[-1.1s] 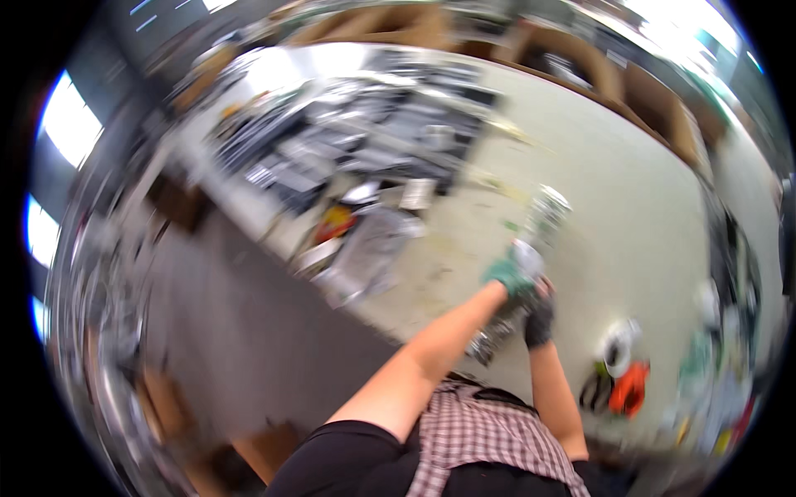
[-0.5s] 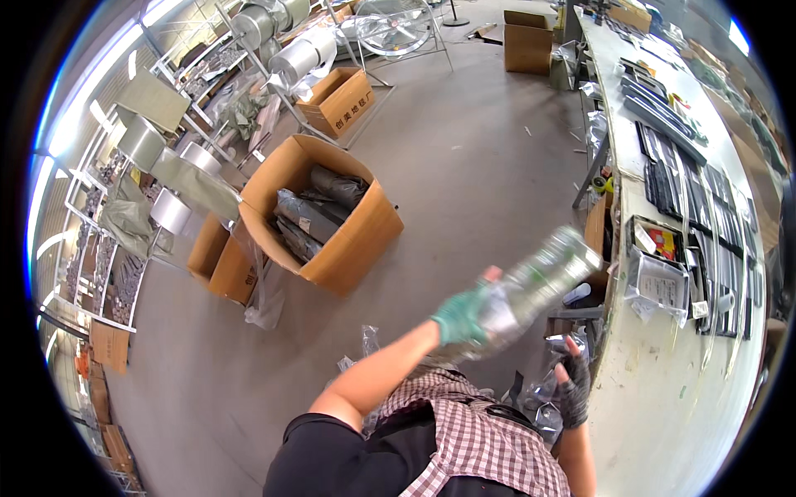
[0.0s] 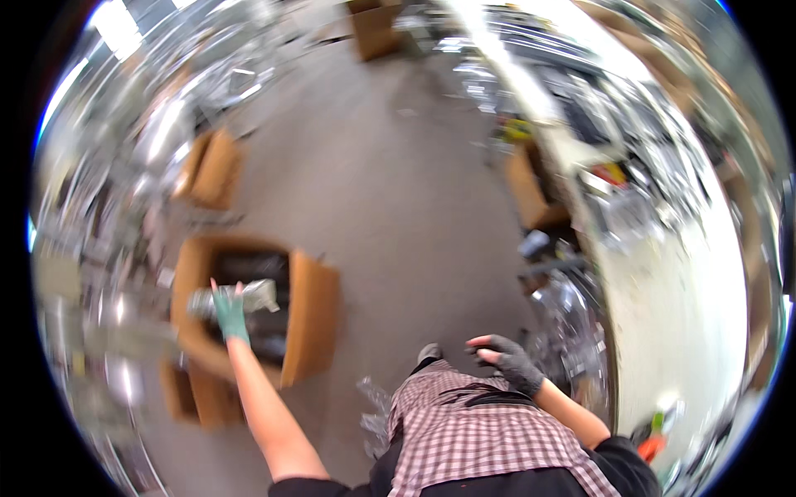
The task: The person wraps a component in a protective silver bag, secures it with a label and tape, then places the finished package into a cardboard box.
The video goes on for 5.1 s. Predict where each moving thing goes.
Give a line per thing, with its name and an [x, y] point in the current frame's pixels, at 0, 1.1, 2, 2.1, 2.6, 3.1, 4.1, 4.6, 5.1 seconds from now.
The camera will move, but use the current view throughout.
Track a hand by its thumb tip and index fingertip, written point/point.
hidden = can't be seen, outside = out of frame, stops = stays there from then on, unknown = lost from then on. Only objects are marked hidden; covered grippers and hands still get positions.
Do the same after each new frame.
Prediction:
shiny silver-green wrapped package: [234, 298] [207, 329] stops
long gray strips in clear plastic: hidden hidden outside outside outside outside [644, 367] [663, 381] [667, 404]
white tape dispenser: [665, 411] [665, 411] [665, 411] [665, 411] [665, 411] [665, 411] [665, 411] [670, 408] [629, 430]
left hand: [225, 302]/[201, 298] [608, 323]/[619, 314] [614, 366]/[624, 373] [611, 388]/[617, 397] [601, 429]/[599, 434] [585, 449]/[587, 457] [599, 383]/[619, 401] [637, 402]/[643, 409] [638, 437]/[633, 436]
right hand: [475, 354]/[463, 345] [627, 413]/[646, 408] [579, 420]/[592, 419] [533, 448]/[542, 451] [466, 493]/outside outside [653, 416]/[653, 434] [656, 405]/[657, 411] [614, 419]/[612, 426]

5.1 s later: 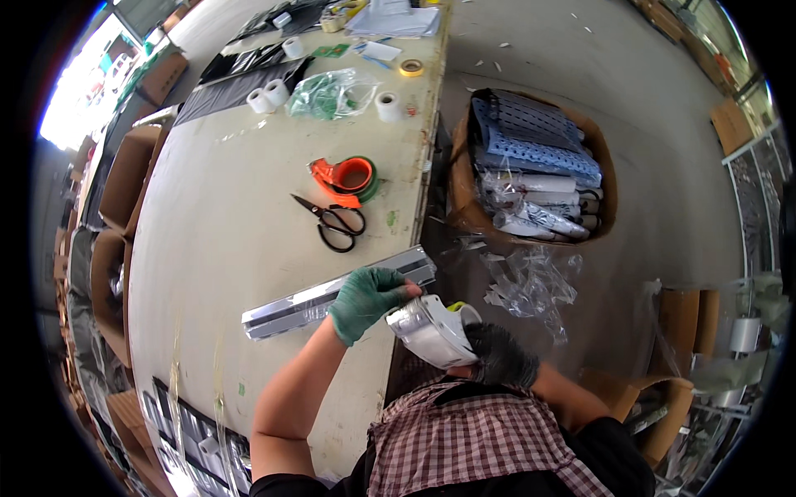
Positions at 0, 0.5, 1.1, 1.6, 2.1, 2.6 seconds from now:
long gray strips in clear plastic: [336, 294] [343, 299] [359, 280] [353, 291] [271, 256] [333, 276]
white tape dispenser: [433, 331] [449, 328] [468, 338] [466, 318] [504, 294] [439, 364]
left hand: [413, 288]/[416, 288] [408, 292]/[394, 237] [421, 301]/[414, 264] [417, 287]/[400, 251] [209, 234]/[211, 218] [375, 315]/[407, 328]
right hand: [451, 373]/[447, 347] [462, 340]/[445, 350] [489, 299]/[456, 307] [486, 321]/[465, 321] [502, 297]/[501, 305] [462, 397]/[450, 375]

